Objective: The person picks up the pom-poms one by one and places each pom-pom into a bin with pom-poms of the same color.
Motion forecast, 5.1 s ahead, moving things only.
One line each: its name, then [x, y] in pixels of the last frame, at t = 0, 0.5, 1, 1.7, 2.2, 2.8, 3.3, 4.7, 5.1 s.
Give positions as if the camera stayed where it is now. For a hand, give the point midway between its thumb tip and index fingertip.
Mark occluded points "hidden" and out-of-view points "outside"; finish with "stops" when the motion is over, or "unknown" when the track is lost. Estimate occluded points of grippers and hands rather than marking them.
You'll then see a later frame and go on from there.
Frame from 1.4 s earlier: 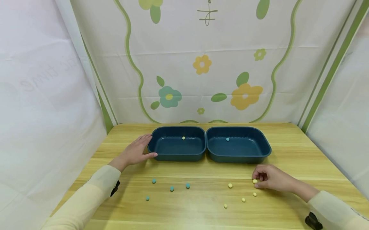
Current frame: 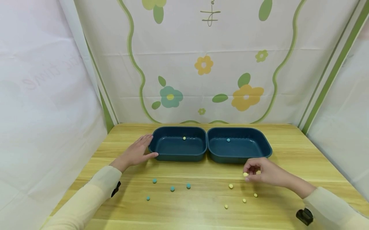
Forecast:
yellow pom-pom: [246, 174] [230, 165] [215, 152] [194, 137] [186, 139] [185, 138] [174, 139] stops
right hand: [246, 179] [230, 169] [215, 155] [195, 139] [185, 140] [183, 139] [183, 138] [209, 140] [222, 150]

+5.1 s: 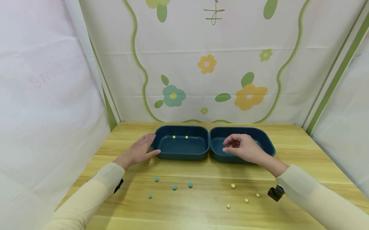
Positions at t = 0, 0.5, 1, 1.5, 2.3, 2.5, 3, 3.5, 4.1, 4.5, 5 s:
yellow pom-pom: [258, 195] [258, 195] [258, 195] [258, 195] [258, 195] [258, 195] [257, 193] [254, 182] [237, 162] [219, 146] [202, 141]
right hand: [224, 149] [235, 169] [250, 181] [258, 194] [259, 199] [258, 199] [259, 198] [255, 185] [237, 165] [218, 149] [201, 143]

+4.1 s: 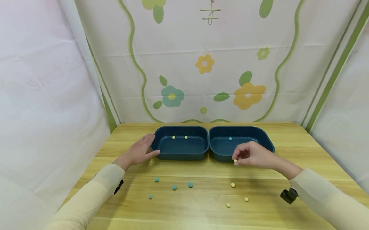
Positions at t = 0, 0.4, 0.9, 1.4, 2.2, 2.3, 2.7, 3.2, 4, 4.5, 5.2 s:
yellow pom-pom: [235, 161] [217, 146] [201, 140] [188, 138] [181, 141] [181, 141] [183, 148] hidden hidden hidden hidden
right hand: [235, 164] [217, 149] [200, 142] [187, 141] [180, 143] [180, 143] [181, 142] [183, 138] [195, 139] [206, 151] [221, 171]

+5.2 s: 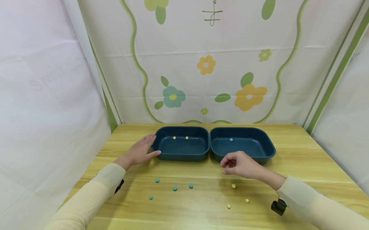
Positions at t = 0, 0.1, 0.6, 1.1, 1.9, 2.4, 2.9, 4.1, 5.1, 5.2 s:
yellow pom-pom: [234, 186] [234, 186] [234, 186] [234, 186] [234, 186] [231, 179] [222, 162] [193, 138] [182, 137] [184, 138]
right hand: [222, 172] [224, 174] [232, 183] [234, 189] [233, 191] [230, 183] [222, 166] [191, 141] [181, 139] [181, 140]

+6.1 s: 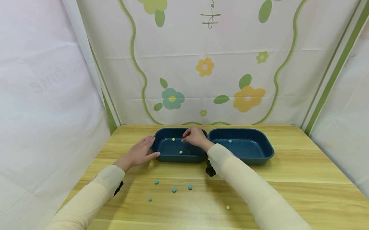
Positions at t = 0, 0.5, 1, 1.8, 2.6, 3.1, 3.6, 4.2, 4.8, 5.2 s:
yellow pom-pom: [246, 201] [246, 201] [246, 201] [246, 201] [246, 201] [246, 201] [246, 201] [245, 199] [235, 179] [224, 161]
right hand: [182, 140] [188, 138] [200, 145] [229, 169] [245, 194] [247, 204] [247, 205] [246, 203] [235, 182] [224, 165]

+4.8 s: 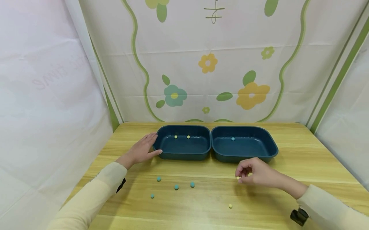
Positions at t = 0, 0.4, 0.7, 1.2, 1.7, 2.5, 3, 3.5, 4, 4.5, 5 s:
yellow pom-pom: [238, 178] [226, 160] [216, 150] [200, 138] [191, 132] [186, 134] [186, 135] [184, 137] stops
right hand: [238, 181] [227, 164] [216, 153] [199, 140] [190, 133] [185, 135] [185, 137] [186, 136] [188, 134] [196, 146] [213, 169]

